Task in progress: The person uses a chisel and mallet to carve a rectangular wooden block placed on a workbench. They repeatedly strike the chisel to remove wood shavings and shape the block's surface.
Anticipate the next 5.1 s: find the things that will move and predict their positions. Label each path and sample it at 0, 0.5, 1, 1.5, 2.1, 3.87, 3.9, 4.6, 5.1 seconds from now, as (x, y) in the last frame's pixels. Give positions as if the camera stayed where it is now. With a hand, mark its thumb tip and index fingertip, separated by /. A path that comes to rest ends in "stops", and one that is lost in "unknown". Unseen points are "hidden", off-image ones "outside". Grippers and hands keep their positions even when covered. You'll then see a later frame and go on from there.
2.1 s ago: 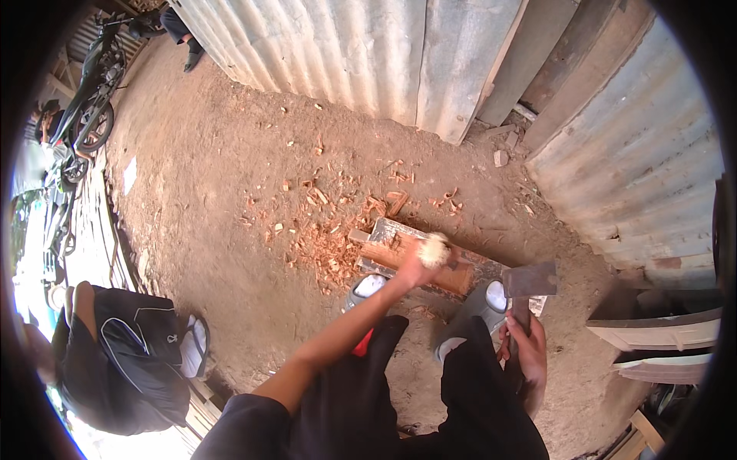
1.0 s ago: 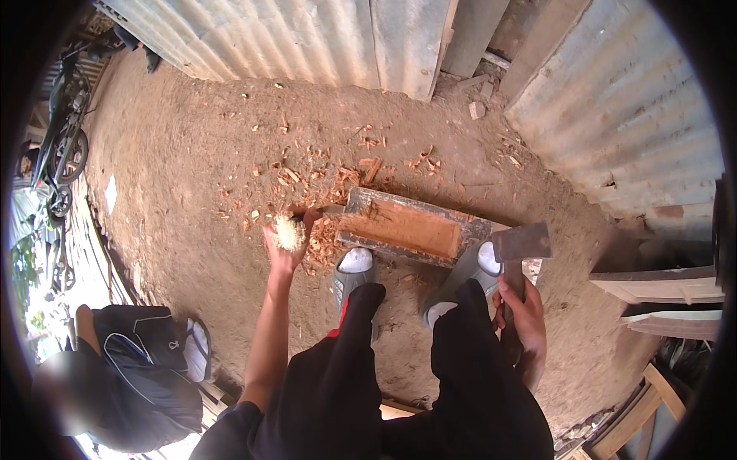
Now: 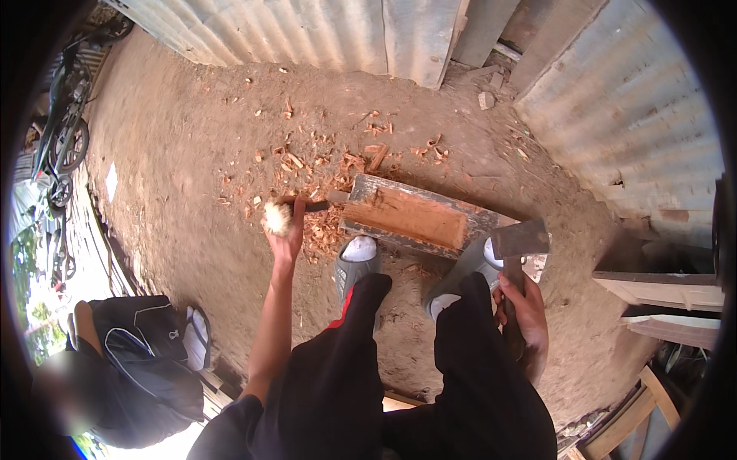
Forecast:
chisel with frayed wooden handle: (295, 210) (373, 235) (451, 228) (455, 231) (470, 235) (462, 230) (463, 230) (464, 227) (462, 224)
hatchet with dark wooden handle: (514, 273) (515, 267) (529, 259) (515, 270) (541, 284) (530, 279) (529, 282) (516, 277) (529, 278)
left hand: (300, 197)/(301, 202) (399, 240)/(395, 224) (472, 247)/(478, 215) (479, 248)/(482, 235) (496, 250)/(498, 234) (481, 243)/(481, 233) (481, 243)/(482, 232) (490, 238)/(487, 226) (485, 232)/(485, 221)
right hand: (505, 276)/(500, 278) (506, 271)/(502, 271) (519, 269)/(517, 256) (504, 276)/(506, 271) (531, 275)/(524, 272) (514, 267)/(507, 281) (516, 267)/(507, 282) (508, 262)/(501, 282) (519, 262)/(508, 280)

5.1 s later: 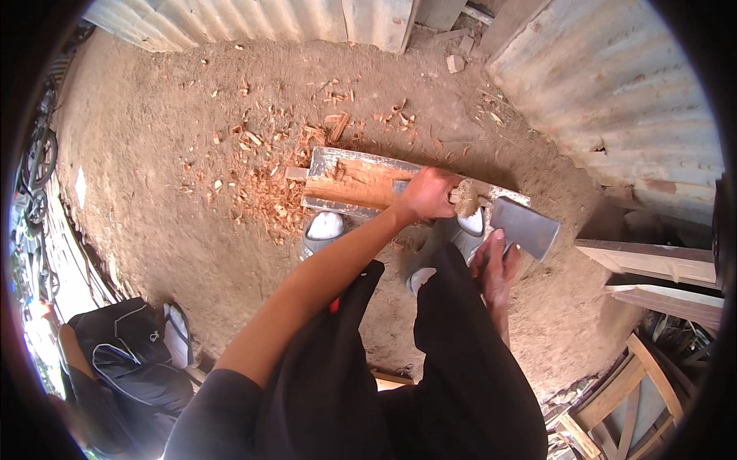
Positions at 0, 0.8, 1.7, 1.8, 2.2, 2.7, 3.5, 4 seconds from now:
hatchet with dark wooden handle: (508, 248) (513, 238) (496, 242) (509, 240) (510, 241) (512, 234) stops
right hand: (496, 231)/(485, 251) (507, 222)/(497, 240) (492, 227)/(484, 248) (498, 224)/(489, 246) (499, 223)/(488, 241) (504, 218)/(498, 240) (496, 221)/(486, 239) (504, 220)/(493, 238)

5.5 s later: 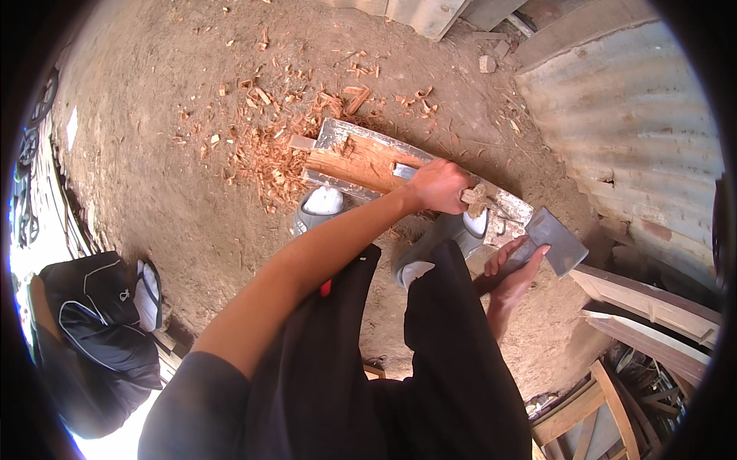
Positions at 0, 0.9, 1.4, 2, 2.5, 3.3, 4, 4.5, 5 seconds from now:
hatchet with dark wooden handle: (527, 251) (495, 239) (522, 241) (497, 234) (513, 230) (494, 232) (491, 237) (489, 240) (515, 249)
left hand: (460, 203)/(462, 189) (462, 201)/(462, 187) (464, 199)/(464, 184) (466, 198)/(464, 183) (457, 197)/(459, 183) (455, 200)/(459, 186) (450, 203)/(457, 188) (449, 202)/(457, 190) (445, 211)/(454, 199)
right hand: (550, 249)/(514, 245) (480, 234)/(485, 239) (502, 228)/(503, 237) (482, 227)/(483, 232) (508, 220)/(497, 236) (494, 218)/(482, 235) (486, 226)/(478, 242) (488, 239)/(484, 227) (507, 250)/(504, 236)

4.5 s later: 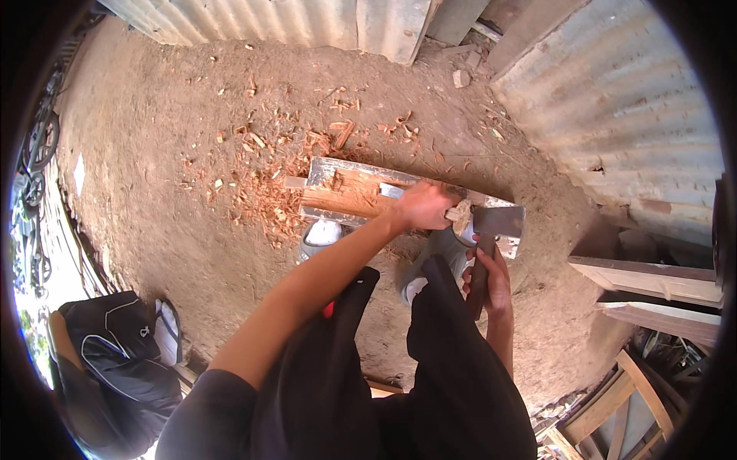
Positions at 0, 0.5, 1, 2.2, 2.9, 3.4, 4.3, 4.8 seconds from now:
chisel with frayed wooden handle: (425, 204) (422, 212) (423, 201) (405, 199) (423, 203) (422, 197) stops
hatchet with dark wooden handle: (485, 250) (508, 254) (495, 248) (483, 237) (500, 240) (486, 243) (475, 242) (500, 234)
left hand: (443, 219)/(449, 206) (441, 228)/(448, 215) (448, 215)/(451, 195) (430, 212)/(436, 192) (443, 219)/(450, 203) (446, 207)/(444, 193) (444, 191)/(442, 180) (448, 205)/(443, 192)
right hand: (483, 249)/(478, 238) (500, 256)/(496, 244) (483, 247)/(484, 242) (472, 237)/(473, 236) (491, 241)/(488, 234) (473, 247)/(474, 240) (464, 246)/(464, 237) (492, 234)/(488, 227)

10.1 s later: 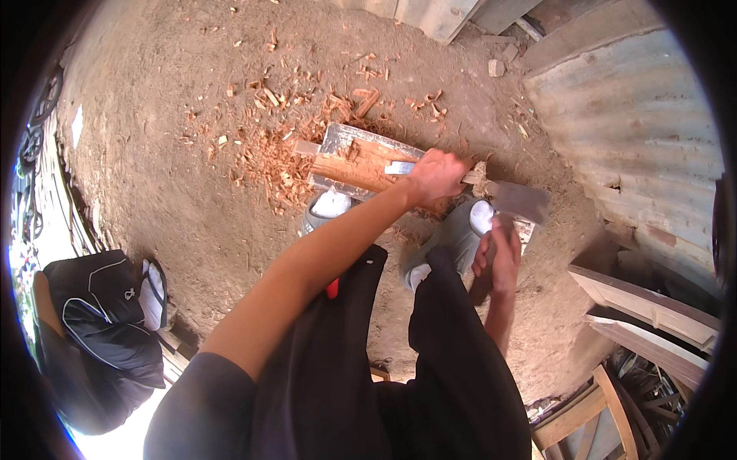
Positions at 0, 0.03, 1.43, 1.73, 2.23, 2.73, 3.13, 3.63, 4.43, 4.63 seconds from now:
chisel with frayed wooden handle: (435, 172) (436, 173) (428, 173) (429, 174) (429, 174) (419, 192) (421, 195) (430, 188) (430, 182) (427, 181)
hatchet with dark wooden handle: (504, 228) (499, 228) (486, 229) (489, 230) (480, 238) (512, 250) (506, 254) (514, 261) (505, 235) (491, 235)
left hand: (457, 185)/(458, 172) (457, 185)/(457, 172) (456, 184)/(452, 172) (456, 184)/(455, 172) (458, 189)/(458, 170) (433, 210)/(452, 194) (440, 207)/(449, 197) (457, 210)/(453, 188) (462, 199)/(461, 177) (460, 200)/(459, 177)
right hand: (500, 220)/(492, 220) (499, 221)/(491, 221) (483, 222)/(474, 225) (495, 218)/(484, 216) (485, 230)/(474, 227) (513, 241)/(499, 238) (510, 247)/(495, 244) (516, 253)/(499, 248) (509, 223)/(492, 220) (497, 226)/(483, 224)

